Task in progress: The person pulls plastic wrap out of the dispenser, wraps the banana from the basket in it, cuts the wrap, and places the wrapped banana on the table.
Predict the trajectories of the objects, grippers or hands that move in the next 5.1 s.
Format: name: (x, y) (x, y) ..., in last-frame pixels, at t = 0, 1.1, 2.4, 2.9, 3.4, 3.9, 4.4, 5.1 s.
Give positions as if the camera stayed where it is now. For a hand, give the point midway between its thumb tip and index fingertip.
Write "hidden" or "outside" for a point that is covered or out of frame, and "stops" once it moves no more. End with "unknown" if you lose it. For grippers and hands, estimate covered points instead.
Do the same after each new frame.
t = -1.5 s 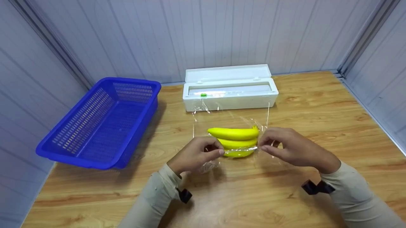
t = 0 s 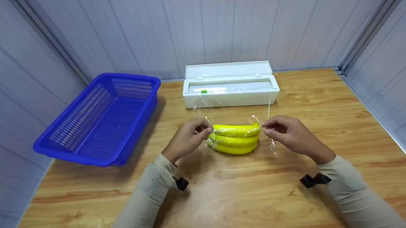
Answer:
left hand: (210, 129) (209, 123) (209, 119) (206, 118) (207, 119) (205, 125) (206, 121) (201, 118)
right hand: (261, 128) (261, 120) (264, 120) (263, 117) (264, 118) (270, 122) (267, 115) (268, 119)

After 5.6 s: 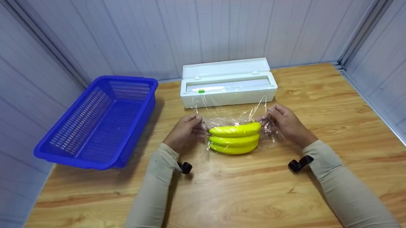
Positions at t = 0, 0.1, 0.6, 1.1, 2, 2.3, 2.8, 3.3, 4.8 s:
left hand: (200, 119) (201, 119) (202, 121) (203, 125) (201, 122) (202, 123) (199, 118) (199, 119) (212, 110)
right hand: (265, 112) (266, 111) (265, 112) (265, 120) (265, 118) (264, 120) stops

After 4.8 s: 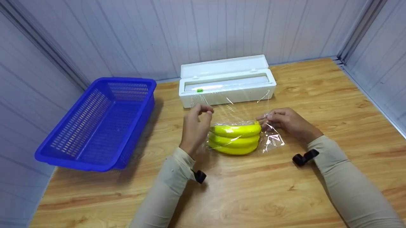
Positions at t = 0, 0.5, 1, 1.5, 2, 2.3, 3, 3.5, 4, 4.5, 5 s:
left hand: (210, 110) (240, 128) (245, 133) stops
right hand: (264, 119) (264, 119) (263, 118) (260, 121) (262, 119) (261, 130) (262, 149) (262, 144) (263, 141) (266, 139) (263, 132)

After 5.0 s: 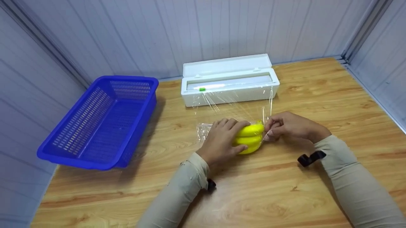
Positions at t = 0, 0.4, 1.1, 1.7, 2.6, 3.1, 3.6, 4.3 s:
left hand: (247, 134) (247, 134) (247, 134) (247, 133) (246, 133) (246, 132) (243, 131) (216, 133)
right hand: (266, 132) (268, 131) (264, 126) (260, 122) (260, 117) (249, 123) (246, 129) (246, 129)

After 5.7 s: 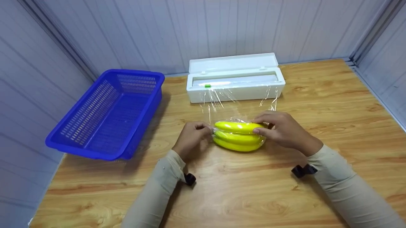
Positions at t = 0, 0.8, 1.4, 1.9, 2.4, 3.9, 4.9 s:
left hand: (210, 129) (211, 126) (212, 131) (213, 129) (214, 125) (204, 95) (202, 91)
right hand: (250, 127) (251, 127) (252, 127) (252, 127) (252, 127) (250, 124) (251, 113)

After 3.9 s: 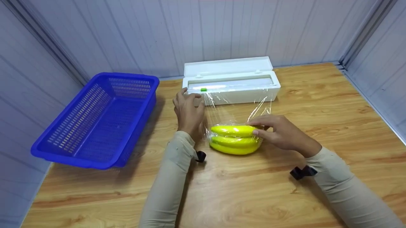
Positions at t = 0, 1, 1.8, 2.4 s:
right hand: (248, 128) (249, 116) (242, 99) (238, 92)

